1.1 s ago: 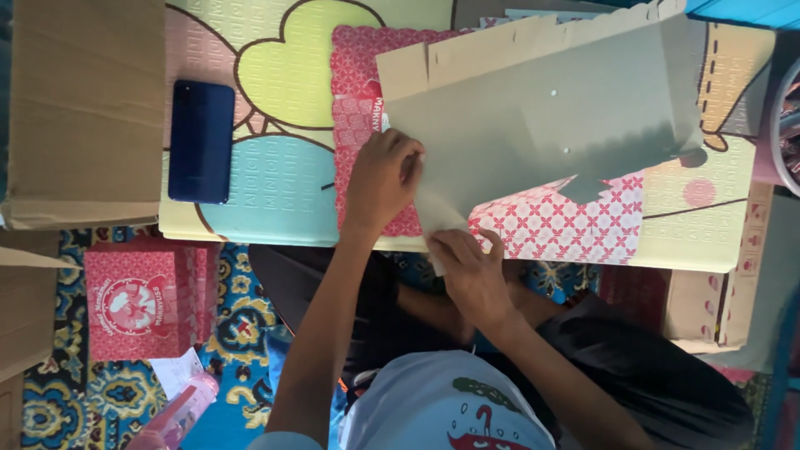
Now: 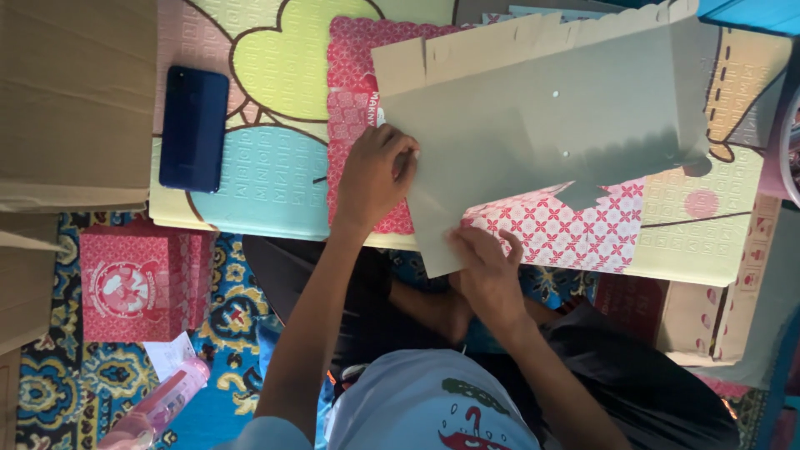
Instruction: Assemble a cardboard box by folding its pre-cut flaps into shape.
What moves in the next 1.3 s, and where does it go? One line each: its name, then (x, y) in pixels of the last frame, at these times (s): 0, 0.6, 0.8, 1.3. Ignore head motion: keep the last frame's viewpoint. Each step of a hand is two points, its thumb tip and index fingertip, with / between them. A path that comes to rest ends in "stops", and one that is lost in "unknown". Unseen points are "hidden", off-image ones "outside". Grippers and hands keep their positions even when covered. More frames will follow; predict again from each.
right hand: (463, 252)/(450, 235) (456, 258)/(436, 241) (443, 260)/(429, 242) (428, 256)/(417, 241)

